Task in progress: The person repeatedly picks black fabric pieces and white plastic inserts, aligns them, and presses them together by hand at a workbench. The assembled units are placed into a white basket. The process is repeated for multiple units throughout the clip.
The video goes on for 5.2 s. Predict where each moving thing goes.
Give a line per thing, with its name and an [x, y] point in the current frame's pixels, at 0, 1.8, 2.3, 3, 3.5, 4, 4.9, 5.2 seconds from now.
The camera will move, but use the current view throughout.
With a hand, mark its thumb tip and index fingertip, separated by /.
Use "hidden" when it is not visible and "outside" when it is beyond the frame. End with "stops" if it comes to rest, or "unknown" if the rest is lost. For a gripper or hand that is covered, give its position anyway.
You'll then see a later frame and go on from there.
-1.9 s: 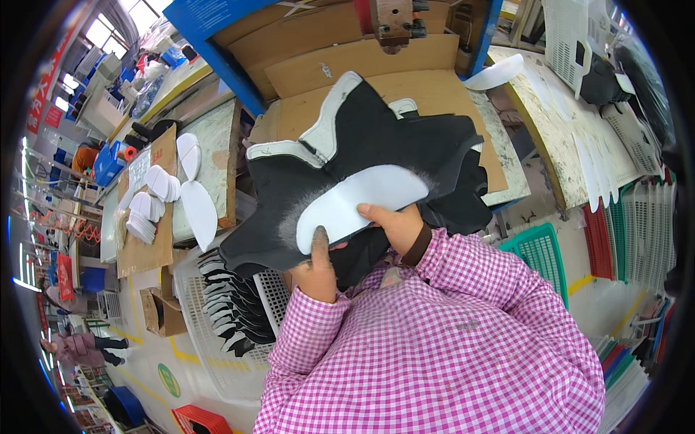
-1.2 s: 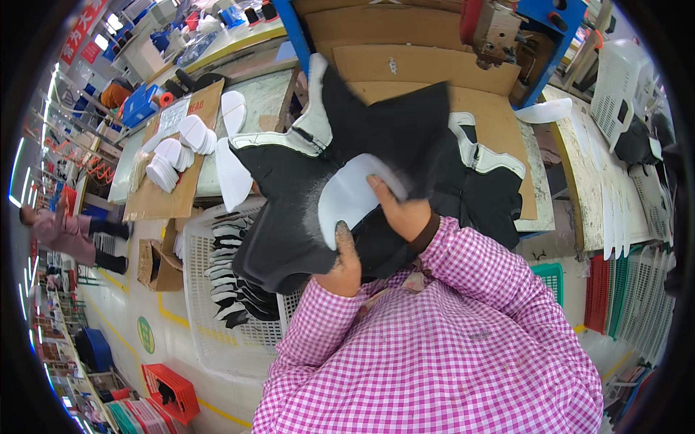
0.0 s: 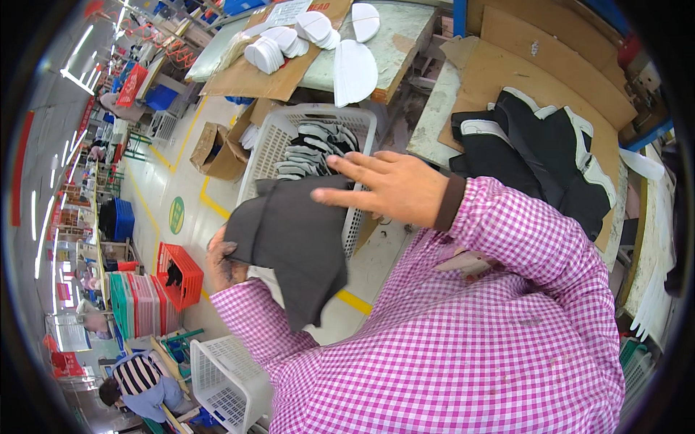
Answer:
black fabric piece with white trim: [534, 157] [577, 150] [578, 109] [585, 122] [595, 123] [572, 118] [563, 85] [597, 127]
left hand: [229, 245]/[235, 218] [527, 155]/[529, 140] [520, 88]/[522, 83] [505, 77]/[502, 75] [526, 57]/[531, 64] [500, 66]/[500, 69] [483, 41]/[488, 46] [529, 69]/[528, 72]
right hand: [374, 190]/[322, 193] [596, 154]/[614, 135] [616, 164]/[611, 155] [631, 194]/[627, 185] [633, 194]/[631, 187] [621, 191]/[620, 181] [625, 154]/[622, 146] [639, 195]/[638, 187]

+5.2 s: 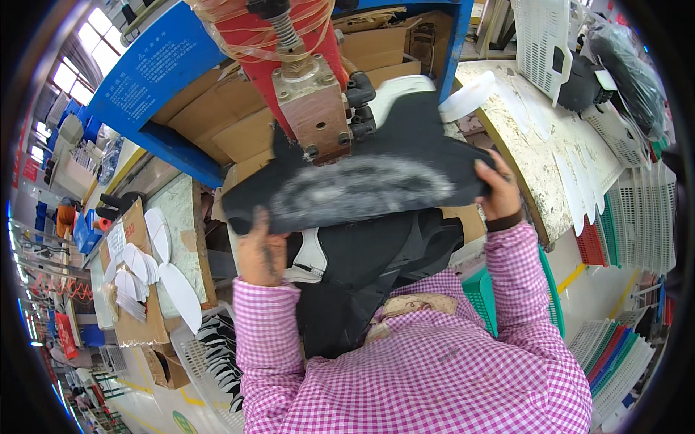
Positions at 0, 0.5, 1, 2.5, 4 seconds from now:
black fabric piece with white trim: [364, 176] [347, 227] [354, 243] [354, 243] [331, 241]
white plastic insert: [468, 97] [468, 97] [463, 100] [347, 331] [390, 253]
left hand: [257, 210]/[265, 201] [236, 256]/[252, 246] [217, 282]/[227, 274] [324, 307]/[332, 263] [324, 283]/[313, 269]
right hand: [475, 162]/[469, 149] [456, 205]/[454, 199] [488, 75]/[493, 73] [406, 292]/[404, 281] [427, 254]/[432, 244]

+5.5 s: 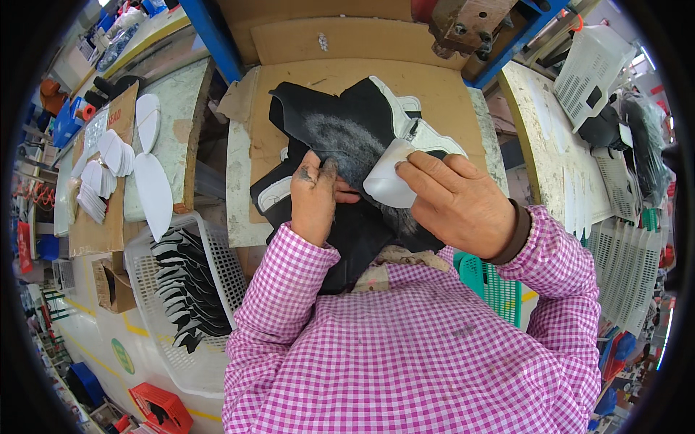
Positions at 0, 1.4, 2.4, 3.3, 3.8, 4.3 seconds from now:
black fabric piece with white trim: [345, 139] [347, 112] [346, 118] [359, 144] [358, 143] [344, 144]
white plastic insert: [389, 179] [372, 134] [349, 167] [362, 189] [359, 181] [378, 194]
left hand: [332, 162]/[339, 155] [368, 167]/[361, 163] [323, 149]/[317, 139] [325, 166]/[317, 154] [328, 170]/[323, 155] [333, 190]/[334, 162]
right hand: [432, 218]/[432, 208] [382, 184]/[362, 156] [436, 188]/[429, 124] [423, 211]/[413, 179] [399, 224]/[379, 208] [386, 237]/[365, 215]

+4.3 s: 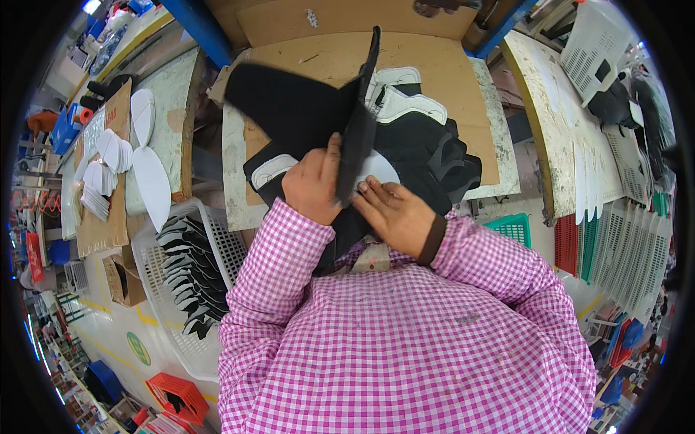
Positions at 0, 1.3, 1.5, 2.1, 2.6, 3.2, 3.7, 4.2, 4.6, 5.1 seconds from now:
black fabric piece with white trim: [337, 119] [361, 145] [350, 144] [345, 147] [361, 153] [387, 115] [381, 117] [347, 149] [294, 190] [225, 217]
white plastic insert: [376, 169] [349, 182] [354, 177] [343, 177] [365, 171] [400, 162] [404, 159] [350, 187] [301, 203] [227, 230]
left hand: [329, 167]/[327, 138] [315, 193]/[313, 182] [325, 188]/[323, 179] [320, 190]/[316, 182] [368, 205]/[370, 164] [335, 173]/[333, 156] [354, 195]/[345, 166] [339, 203]/[324, 181] [291, 197]/[270, 172] [121, 302]/[142, 265]
right hand: [386, 214]/[362, 191] [441, 166]/[429, 175] [428, 163]/[420, 178] [361, 210]/[348, 177] [365, 210]/[351, 178] [443, 201]/[419, 159] [435, 161]/[433, 142] [374, 190]/[379, 158] [310, 201]/[278, 173] [262, 204]/[219, 186]

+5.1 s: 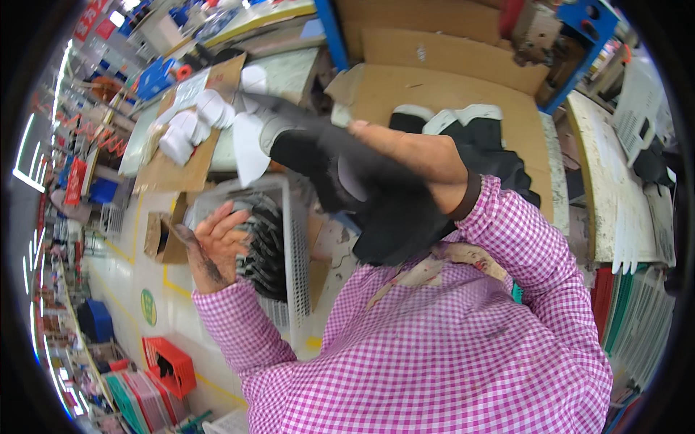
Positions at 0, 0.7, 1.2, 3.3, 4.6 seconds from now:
black fabric piece with white trim: [353, 168] [206, 327] [251, 293] hidden hidden
black fabric piece with white trim: [472, 146] [472, 146] [472, 146] [437, 91] [504, 125]
left hand: [191, 221]/[224, 202] [184, 356]/[176, 342] [257, 292]/[257, 291] [328, 90]/[336, 81] [420, 108]/[420, 99]
right hand: [385, 169]/[361, 139] [299, 242]/[257, 246] [412, 198]/[392, 172] [522, 105]/[517, 101] [573, 168]/[572, 160]

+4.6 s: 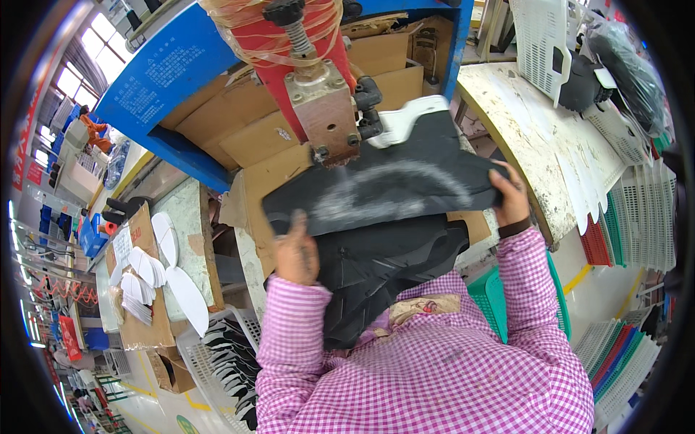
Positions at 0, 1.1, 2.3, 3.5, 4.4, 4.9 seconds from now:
black fabric piece with white trim: [386, 184] [389, 184] [351, 247] stops
white plastic insert: hidden hidden [578, 210] [399, 251] [437, 211] [405, 239]
left hand: [291, 222]/[291, 206] [299, 210]/[285, 201] [225, 268]/[233, 261] [373, 307]/[360, 264] [316, 310]/[318, 296] [310, 284]/[318, 280]
right hand: [488, 172]/[485, 160] [499, 167]/[494, 155] [580, 236]/[583, 228] [424, 251]/[424, 241] [461, 221]/[461, 219] [436, 251]/[435, 247]

